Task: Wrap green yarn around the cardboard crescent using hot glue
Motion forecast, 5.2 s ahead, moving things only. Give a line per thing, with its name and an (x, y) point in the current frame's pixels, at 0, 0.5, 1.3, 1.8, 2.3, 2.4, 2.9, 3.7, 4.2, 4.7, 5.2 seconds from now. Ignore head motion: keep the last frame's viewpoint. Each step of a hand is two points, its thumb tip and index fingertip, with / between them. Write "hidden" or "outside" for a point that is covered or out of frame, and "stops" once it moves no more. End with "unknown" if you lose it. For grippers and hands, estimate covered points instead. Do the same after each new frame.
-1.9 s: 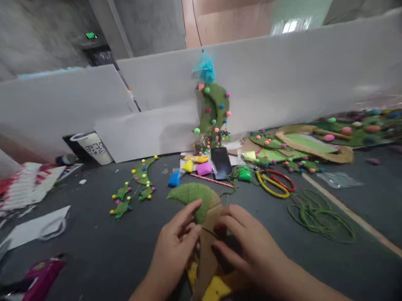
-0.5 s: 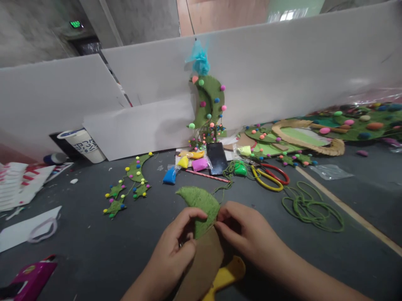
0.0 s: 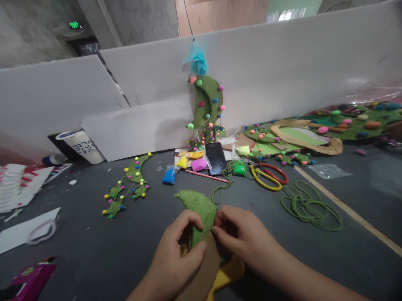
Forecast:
cardboard crescent partly wrapped in green yarn: (206, 237) (208, 236) (205, 235) (204, 235) (207, 233) (207, 233) (203, 231) (173, 208) (174, 208) (183, 213) (184, 213)
yellow hot glue gun: (221, 278) (221, 278) (221, 278) (221, 278) (221, 278) (221, 278) (221, 278) (194, 277) (220, 228) stops
strand of green yarn: (219, 192) (220, 191) (221, 193) (220, 192) (220, 190) (220, 190) (219, 192) (213, 198) stops
left hand: (197, 245)/(200, 233) (203, 237)/(204, 227) (202, 237)/(200, 224) (200, 234)/(200, 221) (196, 239)/(203, 216) (196, 239)/(205, 215) (196, 234)/(197, 225) (169, 205)/(167, 197) (170, 205)/(167, 196) (179, 212)/(178, 201) (179, 212)/(178, 202)
right hand: (221, 229)/(221, 234) (220, 224)/(223, 230) (217, 232)/(219, 237) (218, 229)/(218, 229) (220, 223)/(213, 210) (221, 223)/(215, 214) (215, 228)/(209, 212) (211, 285)/(207, 273) (212, 236)/(220, 239) (209, 234)/(220, 243) (209, 233)/(222, 244)

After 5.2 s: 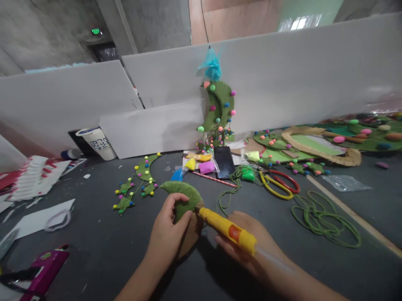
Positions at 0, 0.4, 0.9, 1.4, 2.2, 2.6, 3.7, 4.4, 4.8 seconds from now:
cardboard crescent partly wrapped in green yarn: (193, 213) (193, 213) (193, 213) (192, 212) (190, 211) (175, 204) (208, 233) stops
yellow hot glue gun: (230, 231) (229, 231) (231, 228) (228, 233) (244, 214) (206, 270) (223, 272) stops
strand of green yarn: (224, 200) (224, 200) (224, 200) (224, 200) (224, 200) (224, 200) (230, 197) stops
right hand: (217, 236)/(230, 247) (218, 235)/(231, 246) (218, 232)/(233, 242) (216, 236)/(230, 248) (226, 220)/(233, 223) (227, 284)/(217, 274) (226, 225)/(224, 227) (223, 229)/(225, 232) (220, 230)/(224, 231)

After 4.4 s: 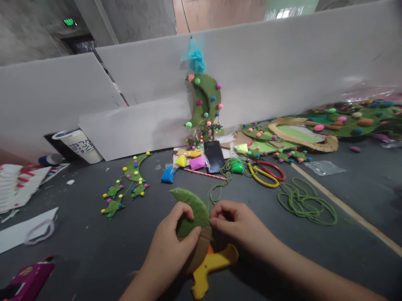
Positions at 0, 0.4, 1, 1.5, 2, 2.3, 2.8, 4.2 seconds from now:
cardboard crescent partly wrapped in green yarn: (199, 230) (199, 229) (197, 230) (198, 232) (199, 227) (201, 226) (207, 221) (207, 216)
left hand: (194, 227)/(191, 223) (197, 226)/(190, 224) (194, 227)/(187, 223) (193, 229)/(187, 228) (197, 237)/(193, 215) (209, 242)/(193, 200) (201, 221)/(190, 196) (197, 228)/(204, 216)
right hand: (213, 223)/(214, 225) (209, 224)/(213, 225) (209, 224)/(211, 231) (210, 227)/(213, 237) (213, 231)/(212, 237) (214, 235)/(213, 238) (209, 236)/(211, 240) (214, 220)/(217, 225)

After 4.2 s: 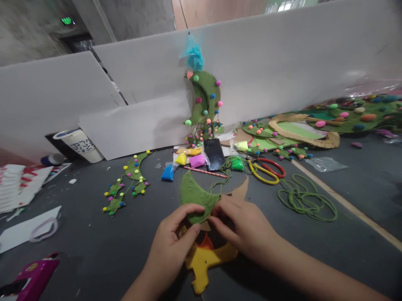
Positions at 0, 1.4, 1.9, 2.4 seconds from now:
cardboard crescent partly wrapped in green yarn: (206, 212) (183, 191) (192, 192) (192, 192)
yellow hot glue gun: (206, 260) (219, 210) (222, 212) (220, 218)
strand of green yarn: (217, 186) (204, 219) stops
left hand: (197, 225)/(203, 213) (179, 202)/(178, 183) (185, 206)/(185, 187) (187, 207)/(186, 187)
right hand: (213, 217)/(217, 221) (215, 214)/(217, 214) (217, 221)/(212, 218) (214, 228)/(209, 222)

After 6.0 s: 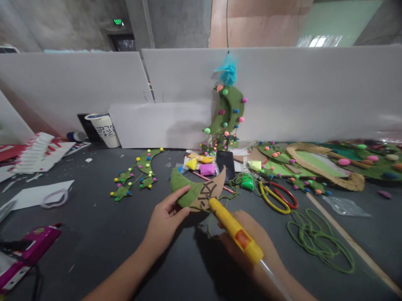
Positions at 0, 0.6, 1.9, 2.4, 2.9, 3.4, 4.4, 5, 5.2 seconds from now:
cardboard crescent partly wrapped in green yarn: (197, 196) (196, 196) (211, 228) (212, 229) (212, 227) (210, 227) (213, 215) (195, 222) (196, 221)
yellow hot glue gun: (220, 238) (196, 259) (210, 268) stops
strand of green yarn: (212, 226) (212, 226) (227, 203) (227, 202) (227, 202) (226, 203) (235, 199) (226, 200) (227, 200)
left hand: (191, 207)/(189, 187) (191, 208)/(188, 185) (197, 237)/(211, 220) (197, 234)/(211, 215) (203, 227)/(208, 206) (206, 227)/(203, 207) (195, 206)/(198, 216) (205, 223)/(196, 203) (205, 223)/(195, 203)

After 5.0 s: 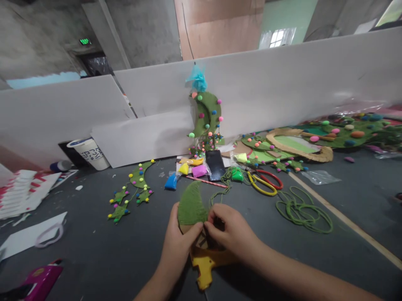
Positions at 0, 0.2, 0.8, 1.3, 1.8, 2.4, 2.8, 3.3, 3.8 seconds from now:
cardboard crescent partly wrapped in green yarn: (193, 223) (195, 222) (198, 224) (200, 226) (200, 226) (198, 225) (179, 206) (167, 201) (185, 210)
yellow hot glue gun: (208, 263) (208, 263) (208, 263) (208, 263) (208, 263) (208, 263) (201, 258) (212, 260) (224, 226)
strand of green yarn: (217, 196) (218, 196) (219, 197) (219, 197) (218, 199) (218, 197) (216, 207) stops
left hand: (202, 221)/(191, 206) (202, 221)/(191, 206) (204, 222)/(192, 207) (200, 226)/(199, 208) (207, 226)/(196, 204) (204, 224)/(197, 213) (181, 205)/(172, 196) (172, 200)/(162, 193) (187, 210)/(177, 203)
right hand: (210, 223)/(212, 228) (211, 225)/(213, 230) (218, 226)/(219, 230) (219, 227)/(219, 232) (218, 226)/(220, 234) (216, 224)/(216, 231) (215, 257)/(214, 257) (215, 259)/(213, 256) (216, 231)/(225, 238)

